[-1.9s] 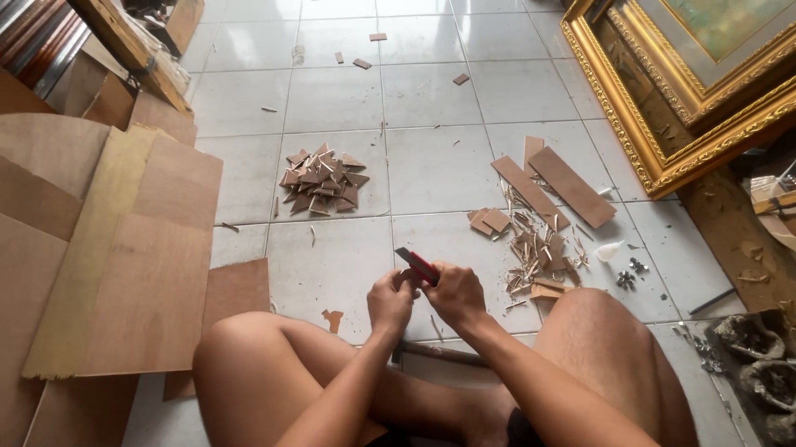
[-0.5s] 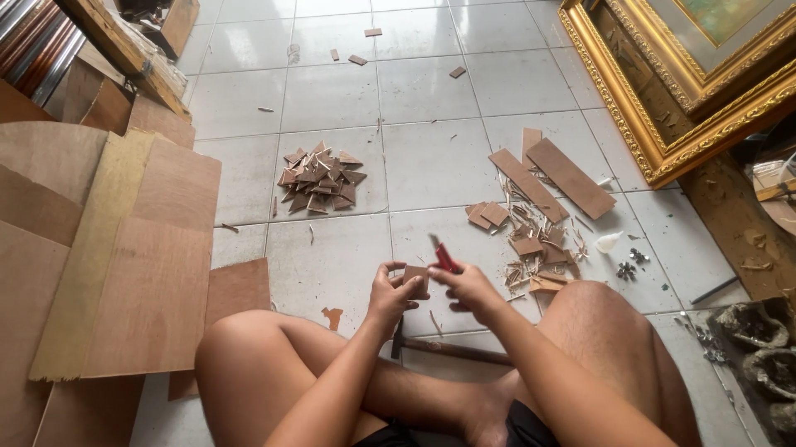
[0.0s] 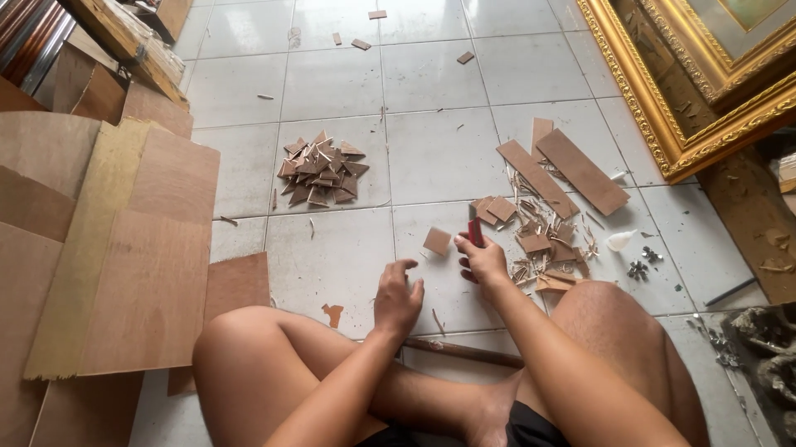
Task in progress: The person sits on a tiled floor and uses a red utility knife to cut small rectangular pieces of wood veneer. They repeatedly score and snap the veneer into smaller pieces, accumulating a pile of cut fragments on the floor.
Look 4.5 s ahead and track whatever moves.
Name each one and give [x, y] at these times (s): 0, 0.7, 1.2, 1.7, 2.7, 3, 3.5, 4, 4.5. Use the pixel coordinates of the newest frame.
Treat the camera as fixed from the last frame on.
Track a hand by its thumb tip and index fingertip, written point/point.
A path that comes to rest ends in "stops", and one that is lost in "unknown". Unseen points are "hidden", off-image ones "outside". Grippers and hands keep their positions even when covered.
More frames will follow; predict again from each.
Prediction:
red utility knife: [475, 232] [460, 227] [447, 228] [442, 226] [443, 228] [445, 229] [452, 247] [462, 258] [468, 246]
left hand: [418, 281]/[413, 265] [433, 237]/[430, 238] [429, 242]/[428, 244] [433, 236]/[428, 241] [435, 235]/[428, 235] [438, 235]/[427, 231] [439, 237]/[430, 226] [429, 236]/[426, 224] [409, 230]/[414, 233]
right hand: [454, 237]/[459, 237] [455, 243]/[460, 238] [449, 242]/[456, 240] [446, 241]/[453, 239] [448, 244]/[454, 241] [450, 248]/[455, 244] [459, 268]/[466, 261] [457, 273]/[466, 275] [468, 262]/[470, 261]

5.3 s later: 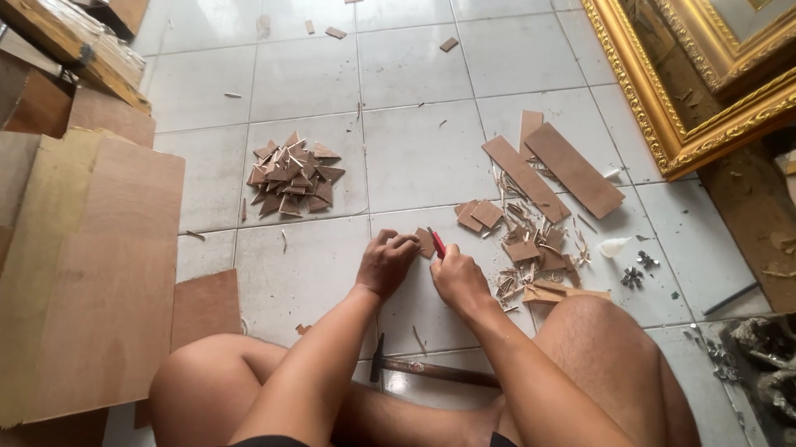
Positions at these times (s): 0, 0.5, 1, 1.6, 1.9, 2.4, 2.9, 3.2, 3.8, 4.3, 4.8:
red utility knife: [438, 243] [430, 238] [429, 237] [435, 252] [444, 277] [452, 265] [420, 278] [408, 276] [431, 268] [420, 266] [433, 259]
small brown wood veneer piece: [425, 242] [422, 238] [421, 238] [426, 243] [420, 237] [407, 276] [400, 297] [396, 294] [400, 288] [397, 289] [405, 282]
left hand: [412, 249]/[411, 251] [416, 247]/[411, 252] [417, 247]/[410, 250] [421, 247]/[413, 240] [418, 243]/[410, 236] [392, 259]/[401, 263] [403, 301]/[401, 290] [399, 298]/[399, 290] [393, 279]/[393, 281] [389, 290]/[397, 282] [389, 285]/[388, 273]
right hand: [439, 262]/[446, 258] [432, 254]/[441, 253] [434, 254]/[441, 252] [440, 273]/[446, 269] [452, 299]/[459, 295] [433, 288]/[441, 282] [409, 299]/[413, 294] [402, 295]/[405, 296] [406, 287]/[416, 284] [404, 283]/[407, 283] [418, 276]/[423, 272]

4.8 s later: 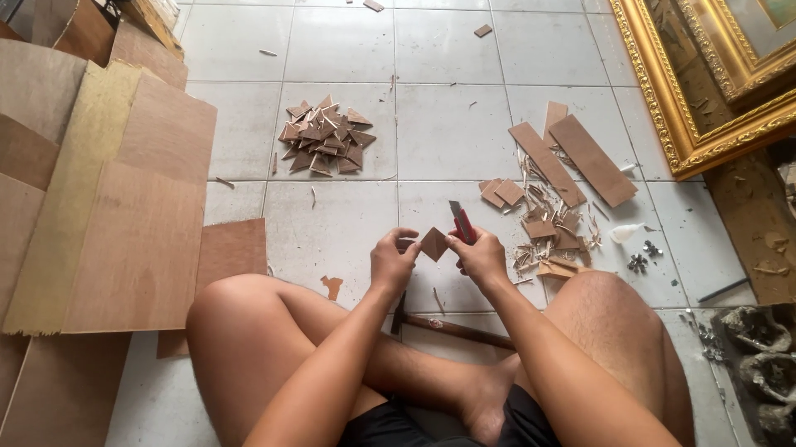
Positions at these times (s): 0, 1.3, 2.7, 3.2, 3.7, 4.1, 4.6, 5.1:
red utility knife: [463, 223] [443, 240] [446, 276] [463, 233] [463, 221] [476, 222] [444, 251] [441, 256]
small brown wood veneer piece: [433, 243] [436, 240] [423, 250] [429, 247] [430, 252] [418, 242] stops
left hand: [418, 245]/[416, 235] [420, 250]/[426, 246] [424, 255]/[416, 255] [427, 232]/[430, 240] [430, 256]/[425, 258] [413, 242]/[418, 250] [407, 242]/[415, 249] [405, 240]/[414, 248]
right hand: [448, 238]/[451, 236] [446, 255]/[455, 251] [450, 294]/[460, 292] [446, 250]/[452, 249] [438, 237]/[449, 234] [457, 231]/[462, 233] [444, 266]/[452, 269] [441, 261]/[452, 271]

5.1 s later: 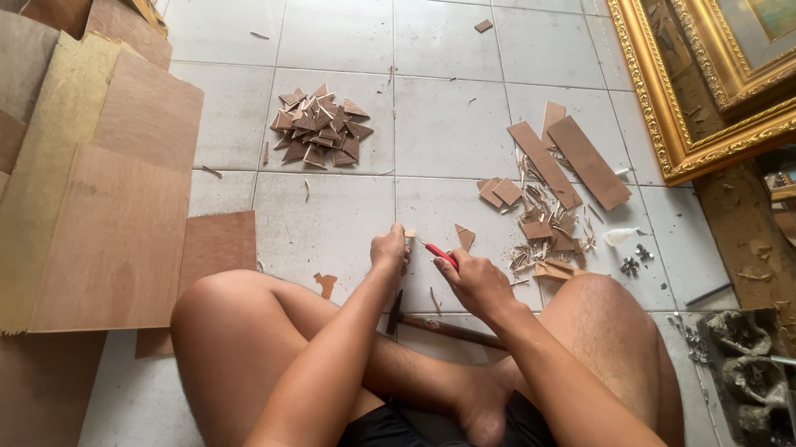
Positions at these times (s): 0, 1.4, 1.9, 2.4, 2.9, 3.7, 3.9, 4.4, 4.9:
red utility knife: [439, 253] [429, 251] [435, 247] [432, 253] [435, 248] [466, 229] [460, 233] [444, 244] [442, 257]
small brown wood veneer piece: [408, 237] [409, 237] [407, 239] [412, 241] [408, 238] [428, 244] [427, 246] [408, 237] [406, 238]
left hand: [401, 236]/[409, 244] [400, 237]/[407, 244] [402, 239]/[409, 247] [402, 240]/[409, 249] [404, 236]/[407, 244] [440, 246]/[434, 252] [441, 247]/[434, 254] [407, 231]/[418, 247] [399, 239]/[408, 247]
right hand: [440, 258]/[449, 269] [433, 259]/[443, 270] [437, 250]/[446, 264] [435, 259]/[444, 270] [433, 252]/[448, 265] [446, 244]/[448, 244] [440, 249]/[444, 250] [431, 252]/[433, 266] [438, 255]/[450, 282]

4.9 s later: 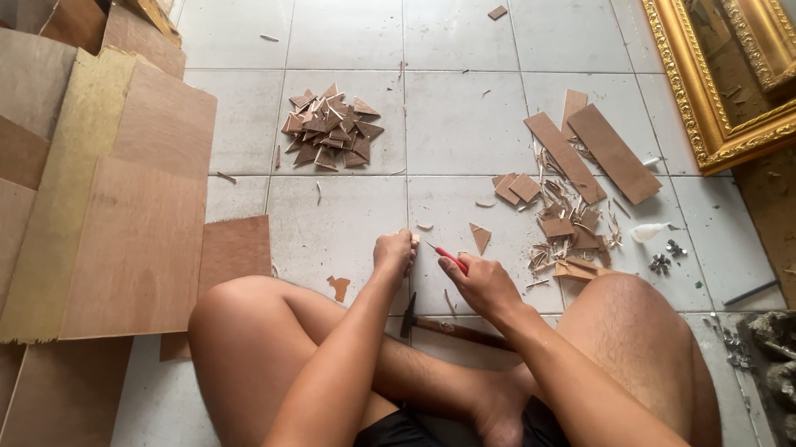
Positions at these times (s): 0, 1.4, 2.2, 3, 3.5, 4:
red utility knife: [449, 258] [438, 256] [433, 247] [473, 237] [439, 179] [498, 222]
small brown wood veneer piece: [414, 238] [414, 240] [414, 239] [439, 254] [403, 177] hidden
left hand: [407, 239]/[416, 248] [407, 237]/[418, 248] [410, 234]/[420, 247] [441, 242]/[441, 268] [372, 225]/[394, 242] [405, 222]/[415, 240]
right hand: [445, 257]/[458, 283] [437, 258]/[455, 275] [430, 248]/[450, 266] [448, 243]/[455, 257] [407, 187]/[407, 188] [485, 241]/[486, 233]

